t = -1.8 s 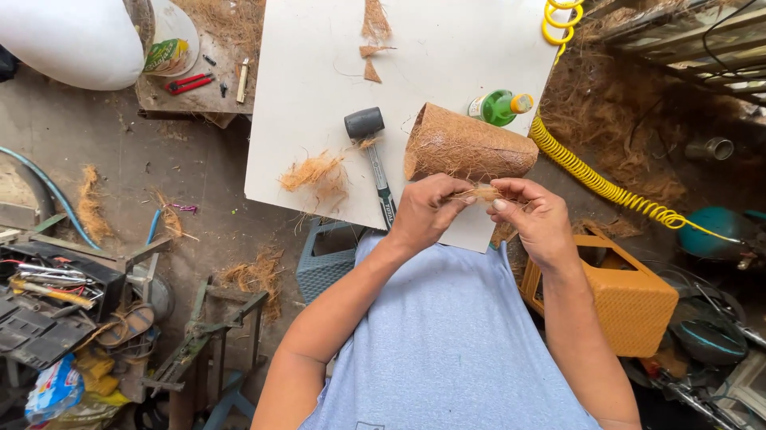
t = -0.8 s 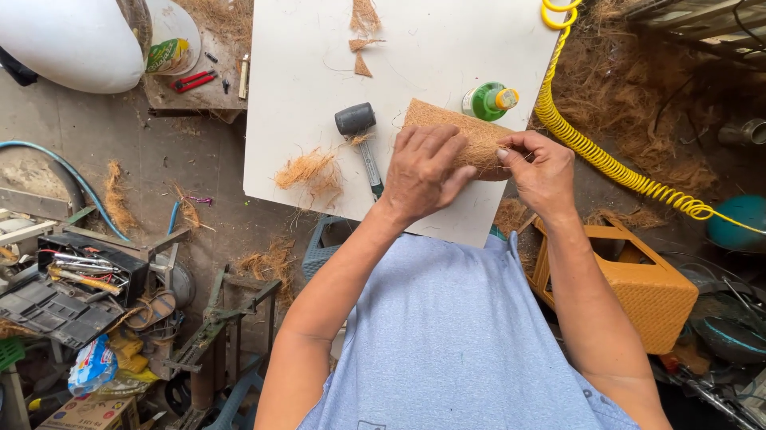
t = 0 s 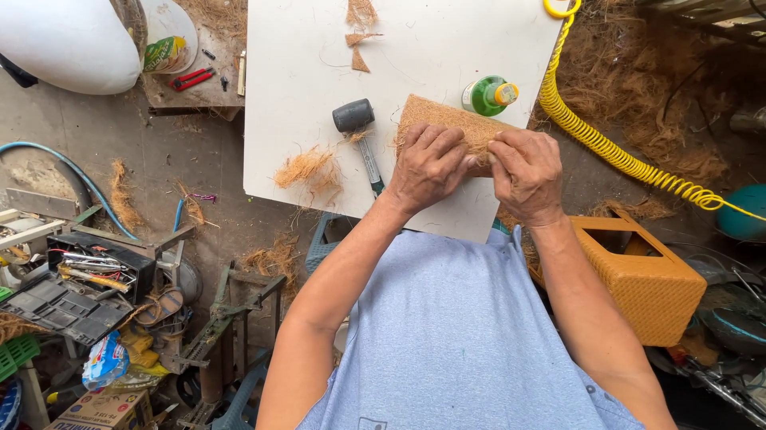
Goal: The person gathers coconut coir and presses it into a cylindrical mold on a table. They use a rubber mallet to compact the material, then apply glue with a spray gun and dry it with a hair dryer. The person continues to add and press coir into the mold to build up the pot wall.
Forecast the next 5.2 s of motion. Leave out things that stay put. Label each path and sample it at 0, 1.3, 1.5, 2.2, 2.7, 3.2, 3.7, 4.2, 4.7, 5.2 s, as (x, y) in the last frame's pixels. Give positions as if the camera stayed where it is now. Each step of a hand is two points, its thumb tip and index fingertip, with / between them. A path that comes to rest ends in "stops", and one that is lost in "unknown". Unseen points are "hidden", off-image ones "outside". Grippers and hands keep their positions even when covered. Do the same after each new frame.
small tuft of coir fibre: (479, 153) (482, 149) (482, 148) (481, 146) (473, 147) (475, 151) (479, 149) (476, 148) (477, 145) (446, 144)
left hand: (473, 154)/(463, 150) (469, 138)/(470, 140) (470, 136)/(472, 136) (468, 136)/(470, 134) (453, 145)/(453, 140) (461, 143)/(461, 138) (463, 141)/(462, 138) (459, 141)/(461, 137) (452, 145)/(462, 129) (339, 169)/(338, 146)
right hand: (489, 149)/(491, 148) (495, 143)/(496, 142) (497, 143)/(497, 141) (490, 141)/(493, 139) (488, 142)/(493, 140) (490, 143)/(494, 141) (542, 151)/(538, 133) (492, 139)/(496, 137) (503, 146)/(506, 126) (579, 172)/(596, 141)

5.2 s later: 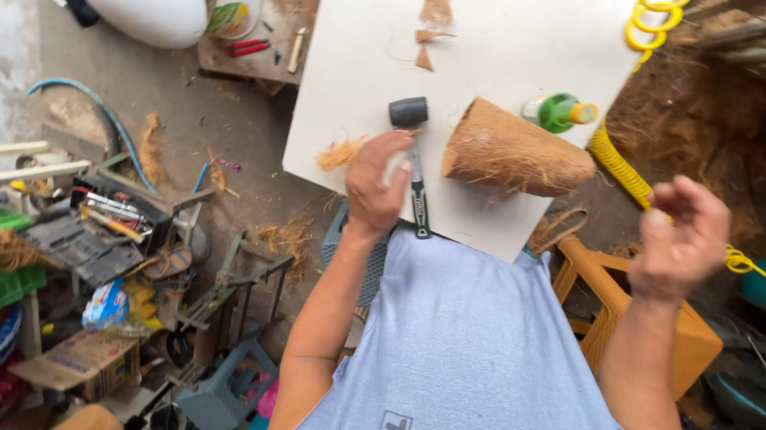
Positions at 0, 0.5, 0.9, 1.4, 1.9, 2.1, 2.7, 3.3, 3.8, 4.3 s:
loose clump of coir fibre: (340, 154) (361, 149) (369, 151) (358, 141) (351, 178) (348, 171) (338, 174) (352, 178) (335, 186) (336, 181)
small twisted tuft of coir fibre: hidden hidden hidden hidden hidden hidden hidden (340, 161) (325, 172) (338, 169)
left hand: (402, 163)/(406, 140) (343, 159)/(345, 155) (333, 163)/(341, 166) (326, 161)/(346, 168) (331, 175)/(320, 152) (318, 174)/(305, 155) (336, 186)/(307, 151) (327, 175)/(333, 170) (318, 178)/(320, 181) (334, 182)/(328, 179)
right hand: (649, 210)/(673, 182) (400, 212)/(398, 196) (396, 170)/(399, 159) (345, 189)/(339, 172) (359, 172)/(356, 162) (366, 156)/(364, 145) (322, 180)/(324, 176) (352, 150)/(361, 153) (334, 167)/(326, 157) (349, 163)/(349, 158)

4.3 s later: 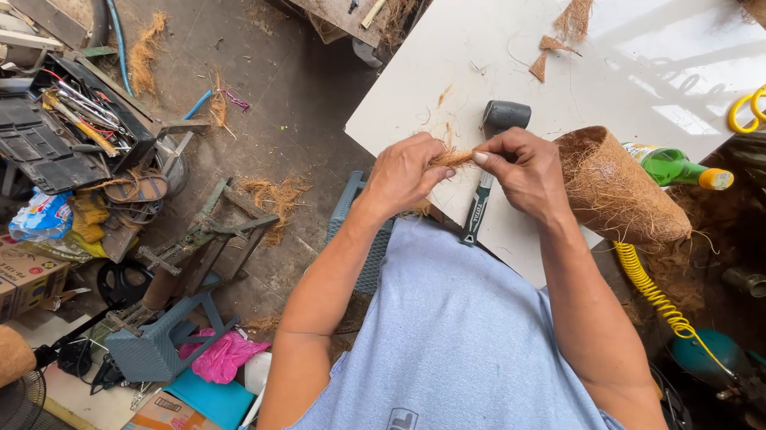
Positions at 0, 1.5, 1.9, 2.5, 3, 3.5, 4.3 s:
conical coir pot: (615, 186) (615, 186) (615, 186) (621, 191) (626, 191) (636, 192) (638, 197)
loose clump of coir fibre: (433, 167) (472, 72) stops
small twisted tuft of coir fibre: (460, 158) (643, 261) (667, 234) (681, 222) (666, 220) stops
left hand: (449, 170)/(442, 165) (532, 164)/(537, 160) (633, 216)/(654, 215) (675, 226)/(680, 218) (671, 221)/(684, 210) (562, 131)/(556, 124) (597, 141)/(583, 120)
right hand: (475, 156)/(477, 150) (663, 258)/(662, 248) (684, 231)/(690, 227) (705, 228)/(708, 224) (700, 222)/(701, 223) (723, 228)/(713, 225) unknown

